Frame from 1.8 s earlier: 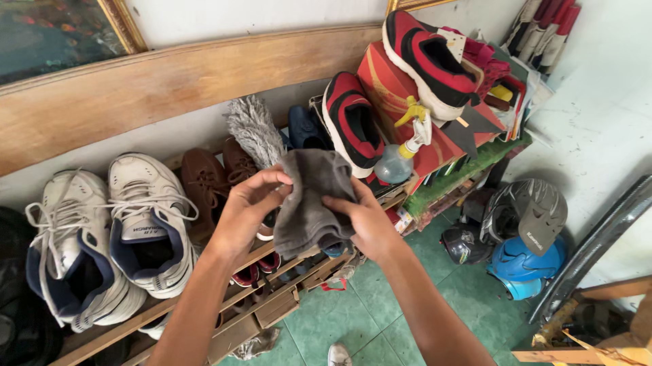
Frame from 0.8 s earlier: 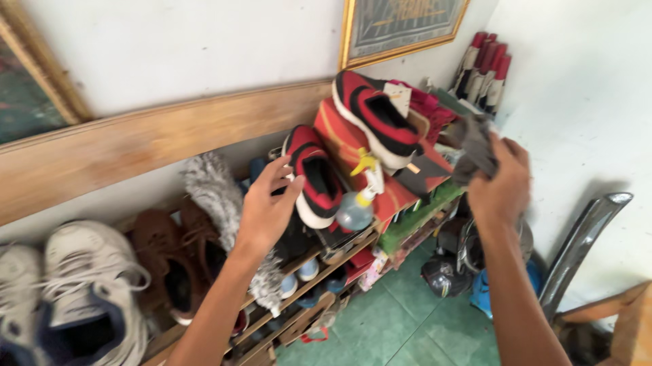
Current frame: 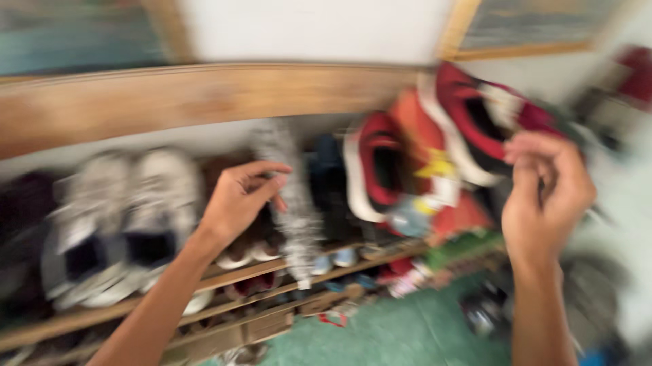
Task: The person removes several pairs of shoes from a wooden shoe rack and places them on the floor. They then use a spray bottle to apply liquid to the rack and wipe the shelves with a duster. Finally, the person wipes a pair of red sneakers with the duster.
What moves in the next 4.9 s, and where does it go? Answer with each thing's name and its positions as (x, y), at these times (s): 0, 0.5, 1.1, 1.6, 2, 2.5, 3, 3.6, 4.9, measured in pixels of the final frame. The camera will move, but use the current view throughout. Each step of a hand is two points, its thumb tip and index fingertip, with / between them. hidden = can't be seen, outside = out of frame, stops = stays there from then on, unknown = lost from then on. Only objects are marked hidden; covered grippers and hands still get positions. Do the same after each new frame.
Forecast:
gray cloth: (454, 240) (408, 291) (380, 323) (380, 323) (380, 323) (376, 330) (524, 301) (565, 255) hidden
left hand: (281, 182)/(289, 174) (17, 290)/(29, 273) (290, 309)/(301, 293) (394, 322)/(397, 313) (383, 318)/(387, 309) (373, 321)/(373, 315) (538, 302)/(517, 282) (556, 249)/(540, 210) outside
right hand: (524, 159)/(517, 153) (186, 228)/(184, 219) (343, 331)/(340, 323) outside/(446, 362) (396, 357)/(399, 351) (383, 343)/(385, 341) (560, 331)/(566, 309) (606, 283)/(640, 246) outside

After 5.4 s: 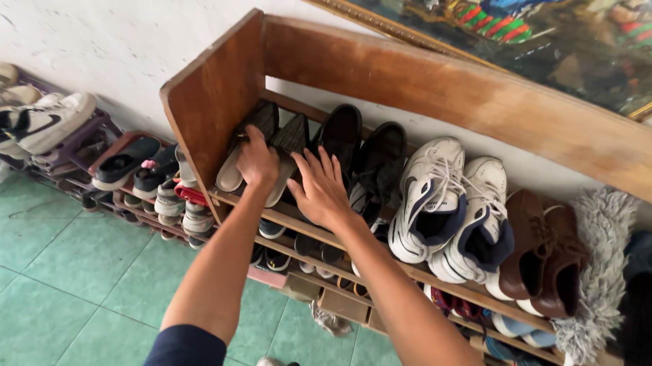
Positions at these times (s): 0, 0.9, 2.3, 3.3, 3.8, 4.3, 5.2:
pair of olive pointed mules: (267, 153) (171, 348) (233, 351) stops
black lace-up shoe: (337, 142) (337, 142) (337, 142) (339, 146) (316, 149) (227, 276) outside
black lace-up shoe: (377, 173) (377, 173) (377, 173) (388, 169) (370, 164) (302, 240) hidden
left hand: (273, 148)/(259, 134) (158, 365)/(148, 361) (293, 240)/(281, 211) (348, 206)/(317, 178) (333, 201)/(314, 188) (241, 355)/(217, 357) (209, 355)/(183, 319)
right hand: (291, 183)/(297, 153) (222, 330)/(208, 310) (361, 244)/(368, 218) (369, 239)/(375, 223) (360, 229)/(364, 204) (339, 338)/(331, 307) (243, 333)/(235, 322)

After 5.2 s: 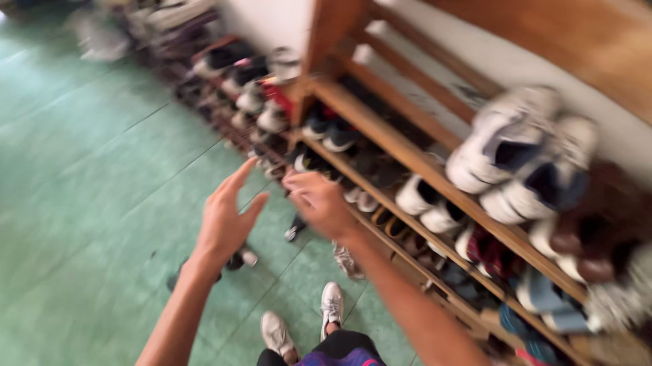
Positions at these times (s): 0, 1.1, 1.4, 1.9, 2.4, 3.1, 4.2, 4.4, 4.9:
white sneaker with navy lining: (499, 140) (326, 157) (198, 281) (239, 336) stops
white sneaker with navy lining: (542, 175) (389, 153) (250, 247) (283, 310) stops
brown leather shoe: (576, 219) (576, 219) (576, 219) (576, 219) (576, 219) (530, 181) (216, 296) (246, 338) (246, 338)
brown leather shoe: (606, 249) (606, 249) (606, 249) (606, 249) (606, 249) (554, 211) (238, 268) (276, 266) (276, 266)
fluffy gray duster: (621, 300) (621, 300) (621, 300) (621, 300) (621, 300) (621, 300) (621, 300) (621, 300) (611, 206)
left hand: (263, 200)/(249, 163) (336, 194)/(311, 181) (215, 287)/(194, 291) (178, 285)/(168, 272) (471, 188)/(475, 168) (552, 217)/(535, 192) (237, 311)/(217, 294) (283, 253)/(267, 224) (539, 201)/(538, 169)
right hand: (293, 194)/(289, 183) (405, 219)/(417, 199) (269, 291)/(270, 264) (265, 265)/(263, 243) (580, 244)/(585, 238) (567, 241)/(581, 244) (272, 307)/(262, 285) (357, 257)/(356, 236) (545, 257)/(588, 253)

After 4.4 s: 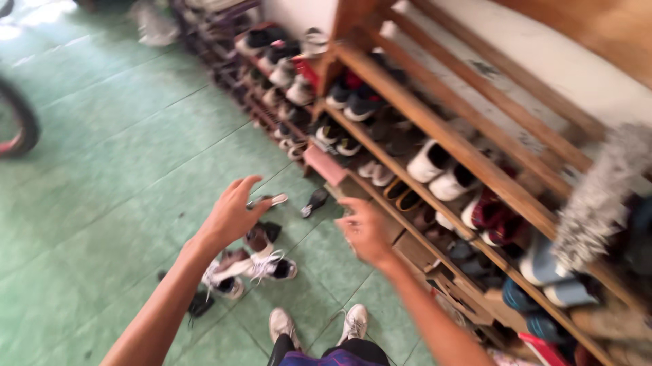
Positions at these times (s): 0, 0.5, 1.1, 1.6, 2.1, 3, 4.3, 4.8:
pair of blue mules: outside outside outside (614, 205) (487, 137) (334, 124) (189, 247) (189, 247)
fluffy gray duster: (599, 201) (650, 195) outside outside (549, 173) (480, 116) (366, 79) (368, 102)
left hand: (266, 204)/(256, 177) (525, 178)/(528, 148) (632, 251)/(628, 233) (584, 198)/(574, 191) (465, 137)/(451, 136) (322, 131)/(311, 129) (188, 188)/(186, 192) (250, 9)/(260, 8)
right hand: (338, 220)/(340, 201) (534, 248)/(581, 247) outside outside (489, 243)/(493, 234) (459, 193)/(455, 191) (415, 165)/(414, 162) (400, 171)/(407, 172)

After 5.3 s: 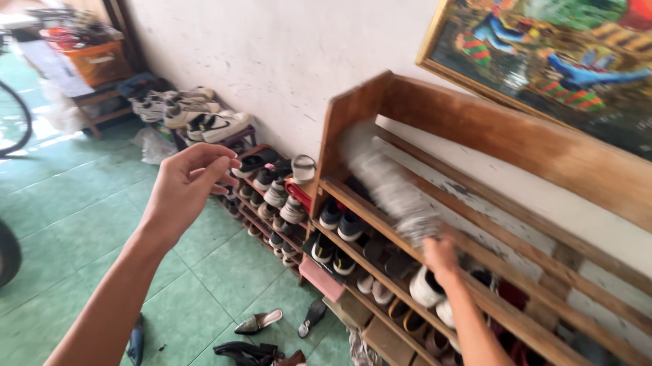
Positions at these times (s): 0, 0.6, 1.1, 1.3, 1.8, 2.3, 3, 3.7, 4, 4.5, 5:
fluffy gray duster: (389, 188) (413, 200) (341, 244) (419, 278) (397, 301) (569, 358) outside outside (505, 270) (411, 205) (447, 208)
left hand: (226, 162)/(234, 158) (248, 172)/(254, 168) (326, 183)/(331, 182) (313, 191)/(321, 191) (369, 223)/(375, 224) (516, 302)/(519, 303) outside outside/(618, 359) (489, 305)/(477, 292) (402, 235)/(398, 231) (432, 237)/(431, 233)
right hand: (426, 237)/(423, 242) (421, 263)/(420, 268) (379, 290)/(384, 288) (440, 337)/(446, 327) outside outside outside outside outside outside outside

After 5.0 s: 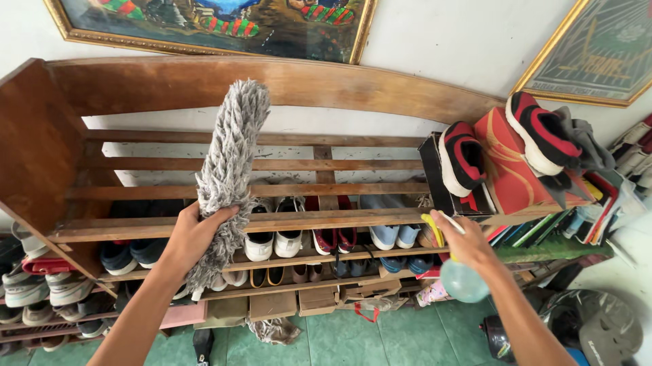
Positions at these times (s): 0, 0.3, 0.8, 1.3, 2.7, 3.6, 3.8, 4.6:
fluffy gray duster: (228, 178) (205, 184) (119, 208) (52, 253) (194, 174) (306, 167) (324, 166) (411, 167)
spray bottle with yellow trigger: (458, 262) (404, 219) (357, 239) (299, 238) (410, 209) (454, 274) (475, 247) (505, 196)
left hand: (233, 212)/(233, 208) (215, 214)/(213, 211) (144, 247)/(139, 240) (84, 287)/(80, 279) (206, 209)/(203, 203) (308, 199)/(303, 193) (326, 200)/(320, 191) (412, 194)/(405, 189)
right hand: (436, 214)/(436, 236) (399, 175)/(391, 198) (322, 204)/(336, 225) (275, 203)/(276, 224) (428, 163)/(413, 180) (437, 226)/(429, 246) (480, 215)/(471, 220) (510, 183)/(540, 171)

